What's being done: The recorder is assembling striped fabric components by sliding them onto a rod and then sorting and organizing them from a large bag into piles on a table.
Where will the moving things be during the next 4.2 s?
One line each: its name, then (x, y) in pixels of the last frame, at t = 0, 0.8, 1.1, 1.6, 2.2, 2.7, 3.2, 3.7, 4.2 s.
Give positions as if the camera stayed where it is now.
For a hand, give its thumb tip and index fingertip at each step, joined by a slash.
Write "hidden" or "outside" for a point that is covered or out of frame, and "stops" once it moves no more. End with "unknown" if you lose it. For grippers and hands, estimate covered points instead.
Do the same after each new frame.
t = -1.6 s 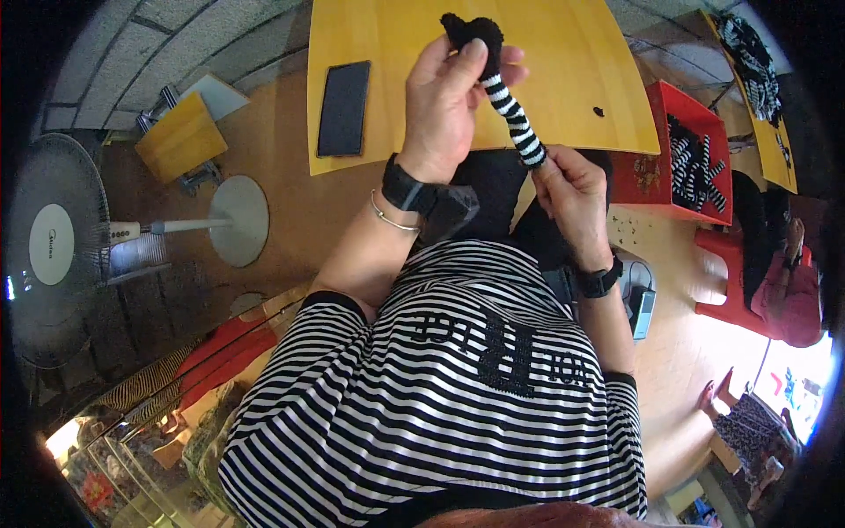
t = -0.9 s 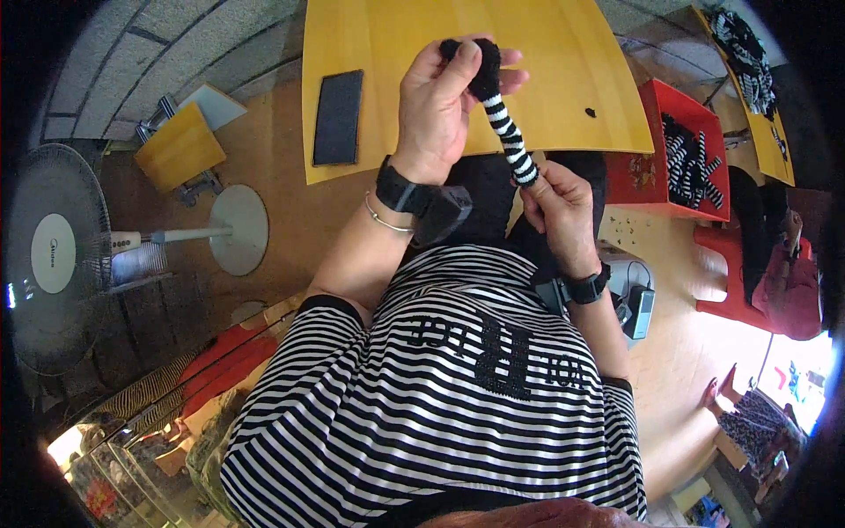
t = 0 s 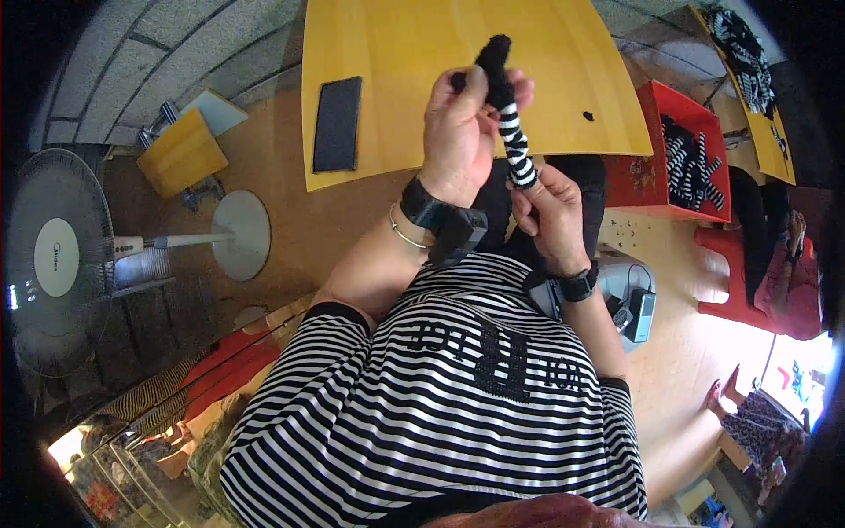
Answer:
striped fabric leg with black boot: (507, 112) (514, 124) (521, 127) (520, 128) (496, 133) (503, 135) (505, 127) (423, 107) (511, 190)
thin black rod with gold band: hidden hidden hidden hidden hidden hidden hidden (560, 176) (554, 108)
left hand: (475, 66)/(487, 70) (503, 91)/(493, 101) (514, 105)/(504, 109) (502, 106)/(501, 102) (499, 103)/(489, 83) (492, 91)/(505, 85) (515, 102)/(519, 107) (390, 75)/(407, 75) (529, 166)/(530, 173)
right hand: (525, 172)/(511, 182) (529, 173)/(513, 182) (529, 169)/(513, 176) (525, 182)/(509, 189) (530, 191)/(521, 200) (534, 195)/(525, 203) (518, 173)/(506, 178) (569, 209)/(560, 217) (552, 155)/(550, 157)

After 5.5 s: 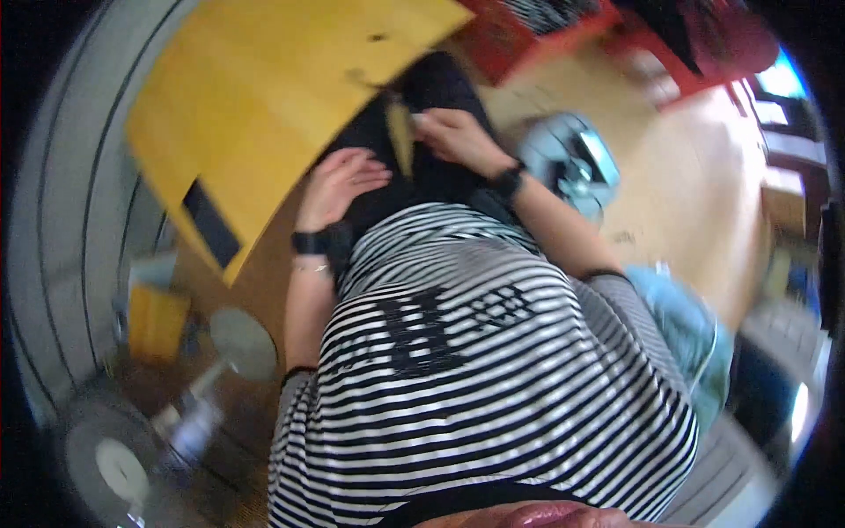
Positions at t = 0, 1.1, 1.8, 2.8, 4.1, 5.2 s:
thin black rod with gold band: (393, 100) (408, 112) (418, 129) (384, 137) (381, 142) (367, 140)
green woven sack: (680, 337) (680, 337) (639, 366) (642, 359) (630, 349) (613, 332)
left hand: (358, 157)/(370, 153) (401, 83)/(410, 108) (429, 104)/(424, 123) (401, 119)/(390, 134) (386, 140)/(383, 150) (400, 143)/(393, 155)
right hand: (418, 118)/(419, 140) (527, 138)/(518, 135) (622, 427)/(618, 432) (668, 389)/(667, 398) (632, 363)/(627, 368) (633, 370)/(630, 363)

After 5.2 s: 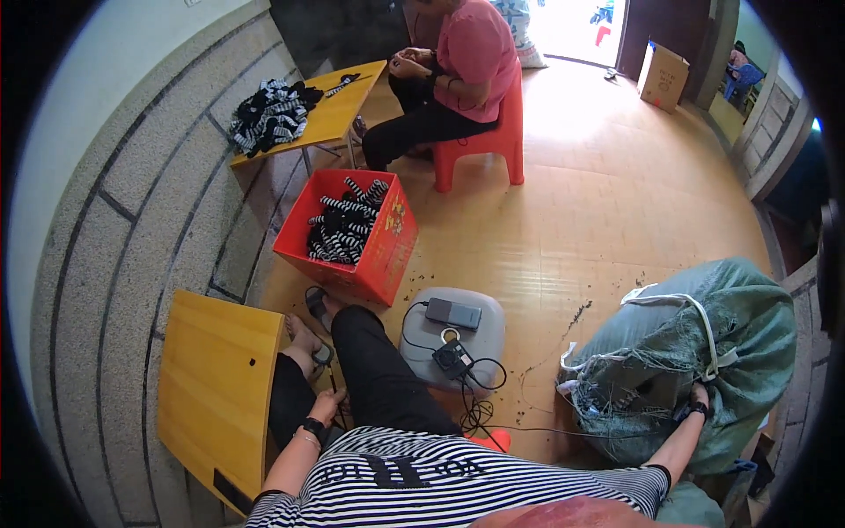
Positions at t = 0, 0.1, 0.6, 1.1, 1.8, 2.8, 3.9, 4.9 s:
thin black rod with gold band: (338, 399) (352, 401) (356, 391) (346, 391) (417, 373) hidden (350, 397) (337, 391)
bunch of striped fabric pieces: hidden hidden (747, 378) (666, 324) (275, 300) (212, 364) stops
green woven sack: (680, 363) (711, 356) (716, 358) (691, 390) (691, 390) (691, 390) (710, 353) (704, 366)
left hand: (360, 390)/(363, 399) (361, 388)/(364, 398) (362, 380)/(364, 391) (350, 381)/(356, 394) (428, 368)/(438, 383) (413, 373)/(421, 388) (354, 384)/(358, 396) (348, 385)/(349, 391)
right hand: (726, 365)/(719, 364) (726, 368)/(724, 369) (750, 367)/(758, 362) (725, 348)/(717, 336) (303, 277)/(289, 274) (512, 281)/(512, 284) (748, 382)/(752, 383) (747, 348)/(753, 353)

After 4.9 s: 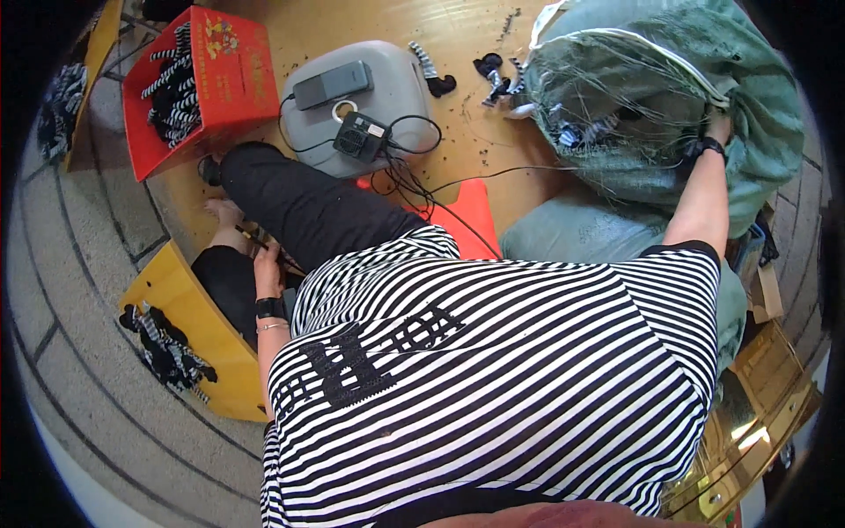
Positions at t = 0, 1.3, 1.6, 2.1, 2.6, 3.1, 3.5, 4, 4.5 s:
thin black rod with gold band: (271, 253) (273, 253) (272, 251) (278, 243) (295, 243) (307, 223) (323, 208) (308, 222) (290, 239)
bunch of striped fabric pieces: hidden hidden hidden hidden (740, 132) (518, 30) (322, 80) (209, 237) (220, 289)
green woven sack: (660, 106) (673, 113) (678, 110) (678, 105) (664, 93) (483, 232) stops
left hand: (276, 239)/(281, 244) (277, 239)/(286, 241) (278, 241)/(286, 242) (283, 238)/(288, 247) (293, 228)/(301, 235) (307, 207)/(317, 217) (320, 193)/(337, 199) (271, 229)/(284, 218) (287, 227)/(306, 232)
right hand: (711, 105)/(718, 113) (705, 117)/(706, 117) (710, 109)/(717, 109) (702, 120)/(721, 119) (756, 134)/(752, 133) (564, 7)/(554, 7) (342, 50)/(342, 48) (175, 253)/(174, 254) (198, 253)/(186, 233)

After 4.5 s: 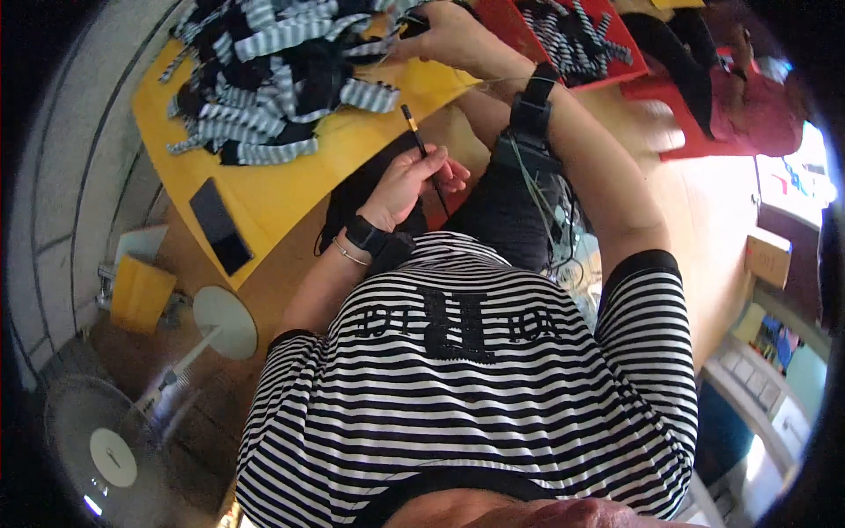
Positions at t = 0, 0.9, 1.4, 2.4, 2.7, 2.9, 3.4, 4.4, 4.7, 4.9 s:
thin black rod with gold band: (426, 158) (455, 171) (448, 161) (434, 160) (400, 193) (359, 214) (304, 125) (237, 78) (237, 91) (248, 89)
bunch of striped fabric pieces: (284, 79) (280, 69) (280, 69) (280, 69) (280, 69) (280, 69) (280, 69) (244, 45) (239, 54) (237, 38)
single striped fabric piece: hidden (565, 195) (565, 195) (573, 186) (568, 120) outside hidden hidden hidden hidden
long green plastic strand: (526, 165) (516, 201) (521, 178) (497, 166) (499, 158) (506, 117) (435, 147) (369, 71) (368, 91) (453, 134)
left hand: (441, 151)/(447, 174) (470, 164)/(472, 183) (461, 164)/(454, 181) (449, 165)/(446, 178) (411, 203)/(393, 205) (384, 214)/(368, 216) (325, 109)/(331, 99) (252, 74)/(250, 72) (254, 85)/(252, 76) (256, 91)/(249, 81)
right hand: (391, 52)/(393, 24) (665, 329)/(665, 332) (560, 317)/(557, 306) (586, 190)/(587, 185) (583, 99)/(575, 93) outside (450, 172)/(452, 164) (411, 104)/(410, 71) (381, 104)/(384, 94) (479, 164)/(477, 152)

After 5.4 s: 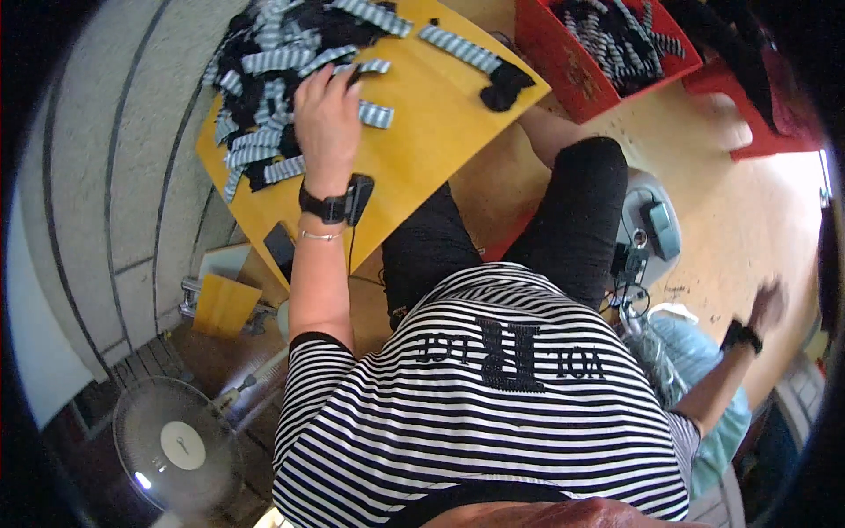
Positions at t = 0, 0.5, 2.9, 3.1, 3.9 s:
thin black rod with gold band: (346, 82) (364, 96) (575, 102) (544, 106) (467, 134)
left hand: (357, 87)/(351, 70) (364, 100)/(370, 78) (588, 117)/(604, 110) (558, 118)/(568, 122) (471, 141)/(473, 144)
right hand: (770, 283)/(779, 276) (527, 104)/(530, 105) unknown

